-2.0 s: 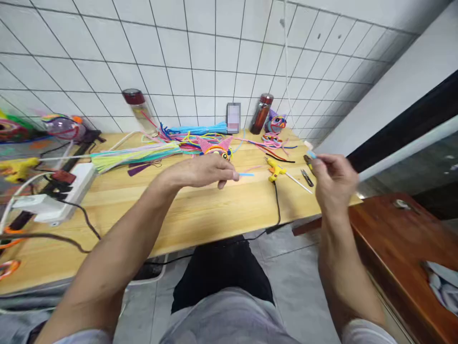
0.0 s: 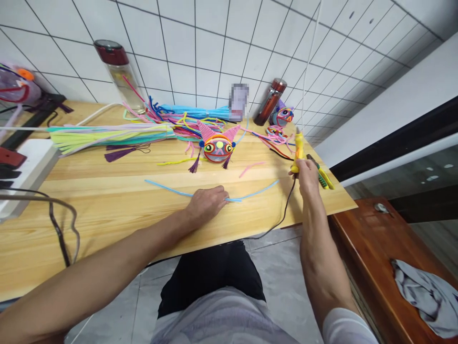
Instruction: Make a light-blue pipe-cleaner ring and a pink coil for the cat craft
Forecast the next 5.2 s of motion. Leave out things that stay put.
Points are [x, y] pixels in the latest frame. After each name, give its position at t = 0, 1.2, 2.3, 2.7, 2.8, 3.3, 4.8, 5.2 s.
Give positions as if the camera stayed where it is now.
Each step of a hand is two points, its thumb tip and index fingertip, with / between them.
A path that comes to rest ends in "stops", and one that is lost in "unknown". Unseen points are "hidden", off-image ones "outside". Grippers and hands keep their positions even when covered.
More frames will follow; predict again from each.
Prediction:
yellow hot glue gun: [298, 153] [254, 165] [252, 174] [251, 174] [251, 175] [251, 175] [250, 176] [258, 170]
light-blue pipe cleaner: [188, 195] [172, 190] stops
left hand: [225, 200]/[223, 203] [216, 181]/[217, 182] stops
right hand: [297, 159]/[295, 164] [254, 175]/[249, 175] [251, 184]/[248, 190] [251, 183]/[249, 192] [250, 183]/[250, 193] [250, 184]/[255, 194] [248, 184]/[253, 194] [257, 179]/[252, 183]

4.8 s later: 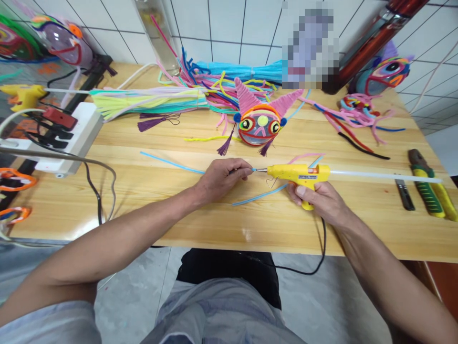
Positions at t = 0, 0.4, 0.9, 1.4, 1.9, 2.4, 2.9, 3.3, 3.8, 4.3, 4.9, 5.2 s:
yellow hot glue gun: [302, 175] [321, 169] [364, 151] [345, 159] stops
light-blue pipe cleaner: [279, 189] [279, 189] [279, 189] [279, 189] [276, 192] [296, 188] [291, 165] [286, 170] [286, 172] stops
right hand: [296, 188]/[298, 200] [316, 184]/[301, 185] [367, 143]/[352, 160] [354, 158]/[352, 180] [267, 194]/[262, 189] [261, 190]/[258, 194] [274, 166]/[272, 168] [270, 171]/[269, 174] [268, 172]/[266, 176] stops

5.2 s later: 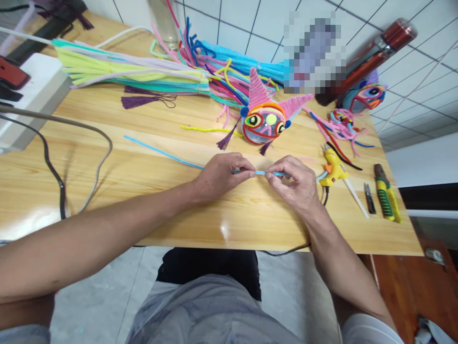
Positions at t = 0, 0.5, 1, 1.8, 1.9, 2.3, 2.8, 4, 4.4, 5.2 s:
light-blue pipe cleaner: [288, 176] [289, 176] [290, 177] [289, 176] [288, 176] [288, 176] [289, 177] [304, 185] stops
right hand: [269, 173]/[267, 177] [268, 174]/[267, 177] [268, 175]/[267, 178] [268, 175]/[267, 178] [268, 175]/[266, 178] [268, 175]/[267, 178] [268, 175]/[267, 178] [261, 179]/[258, 179] [261, 178]/[259, 181] [261, 178]/[259, 183]

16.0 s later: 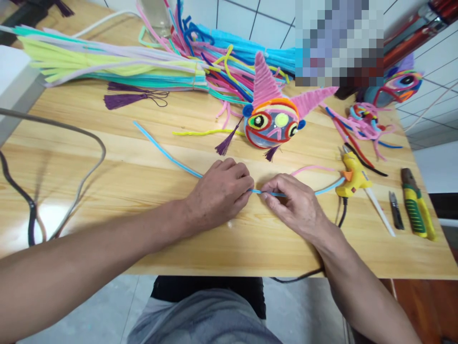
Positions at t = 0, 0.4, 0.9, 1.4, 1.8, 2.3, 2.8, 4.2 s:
right hand: [266, 192]/[265, 197] [266, 192]/[265, 196] [265, 193]/[264, 196] [258, 196]/[261, 193] [258, 196]/[260, 192] [281, 185]/[277, 190] [276, 191]/[281, 189] [265, 194]/[264, 197]

